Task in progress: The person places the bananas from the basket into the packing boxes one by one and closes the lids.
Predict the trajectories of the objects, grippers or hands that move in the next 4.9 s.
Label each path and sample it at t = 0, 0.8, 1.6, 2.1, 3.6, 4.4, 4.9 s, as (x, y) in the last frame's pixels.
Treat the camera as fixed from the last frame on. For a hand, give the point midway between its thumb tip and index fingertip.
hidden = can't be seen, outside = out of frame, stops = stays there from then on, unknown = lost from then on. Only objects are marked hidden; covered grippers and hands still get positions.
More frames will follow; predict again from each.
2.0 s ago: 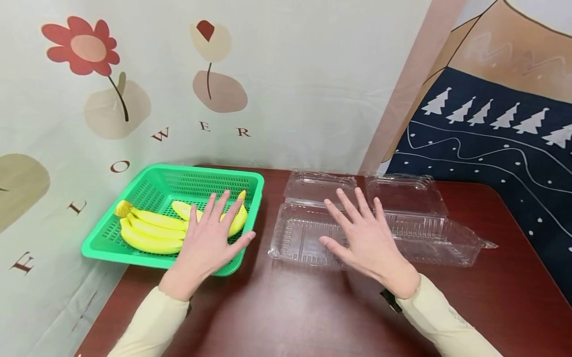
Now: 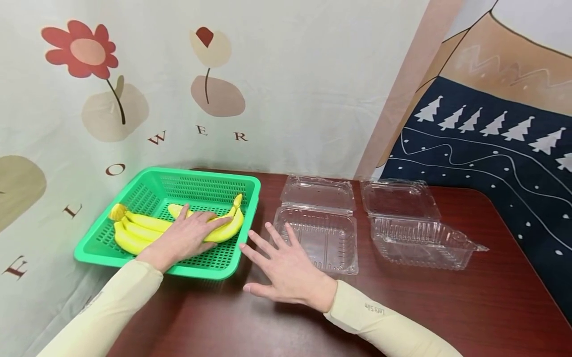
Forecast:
yellow banana bunch with narrow stem: (211, 222) (207, 219) (224, 209) (247, 209) (312, 232) (321, 235) (321, 236)
left hand: (215, 233) (212, 227) (228, 220) (251, 221) (314, 245) (324, 248) (327, 249)
right hand: (234, 267) (236, 266) (275, 252) (303, 243) (338, 240) (345, 243) (343, 245)

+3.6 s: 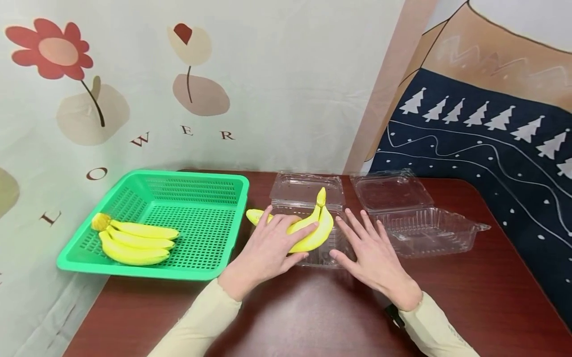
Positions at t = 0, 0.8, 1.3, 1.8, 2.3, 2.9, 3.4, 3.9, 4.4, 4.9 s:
yellow banana bunch with narrow stem: (299, 229) (309, 232) (310, 232) (309, 234) (310, 237) (310, 241) stops
left hand: (303, 242) (314, 245) (316, 245) (314, 245) (314, 248) (313, 249) (314, 249) (315, 250) (307, 236) (289, 216)

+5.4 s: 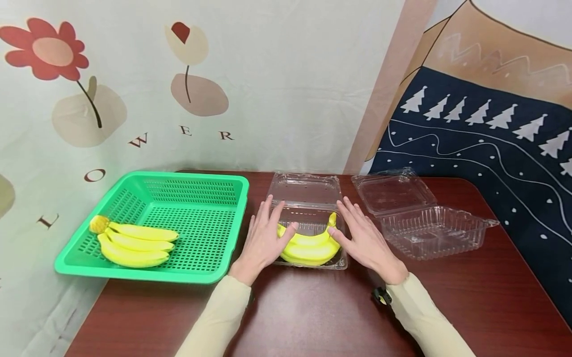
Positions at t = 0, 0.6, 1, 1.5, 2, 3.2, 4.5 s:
clear plastic clamshell box: (304, 232) (304, 232) (304, 232) (304, 232) (310, 230) (313, 230) (315, 238)
left hand: (282, 214) (289, 218) (281, 204) (276, 197) (270, 193) (257, 189) (251, 205)

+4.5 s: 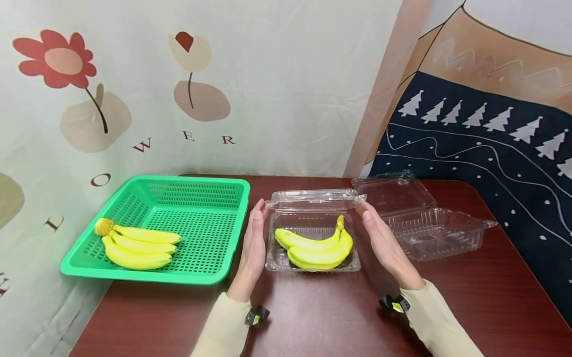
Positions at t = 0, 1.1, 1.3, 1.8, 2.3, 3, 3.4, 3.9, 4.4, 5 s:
left hand: (252, 206) (263, 224) (265, 226) (266, 228) (267, 230) (268, 233) (267, 237) (265, 244) stops
right hand: (351, 207) (350, 228) (350, 232) (349, 237) (348, 241) (345, 246) stops

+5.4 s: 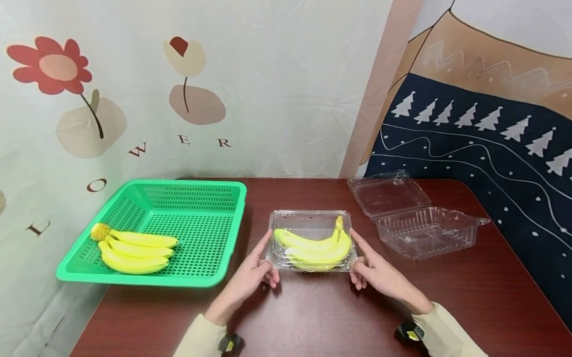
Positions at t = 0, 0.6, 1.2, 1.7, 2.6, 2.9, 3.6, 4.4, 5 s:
yellow banana bunch with narrow stem: (316, 248) (316, 248) (316, 248) (316, 248) (316, 248) (316, 248) (314, 247) (310, 231) (310, 224)
clear plastic clamshell box: (311, 241) (311, 241) (311, 241) (312, 241) (311, 241) (311, 241) (309, 240) (306, 225) (306, 219)
left hand: (264, 249) (264, 249) (264, 248) (265, 244) (262, 246) (262, 246) (269, 246) (271, 227) (274, 217)
right hand: (342, 249) (342, 248) (343, 248) (342, 245) (344, 248) (344, 247) (342, 244) (331, 230) (331, 222)

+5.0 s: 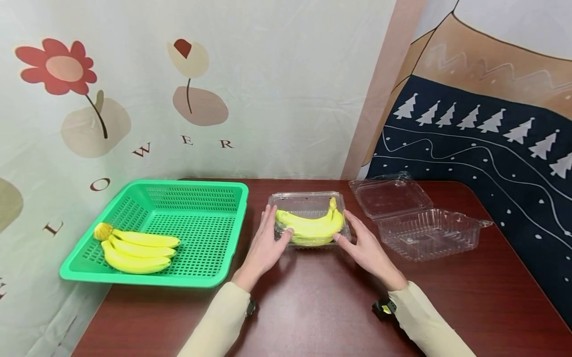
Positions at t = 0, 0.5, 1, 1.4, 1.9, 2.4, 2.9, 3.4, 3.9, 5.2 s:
yellow banana bunch with thick crown: (138, 250) (138, 250) (138, 250) (138, 250) (138, 250) (138, 250) (140, 250) (140, 252) (148, 251) (181, 230)
left hand: (275, 218) (283, 225) (262, 223) (225, 219) (185, 218) (168, 230) (170, 244) (170, 236) (174, 239) (180, 238)
right hand: (332, 223) (332, 223) (316, 230) (286, 244) (245, 261) (218, 273) stops

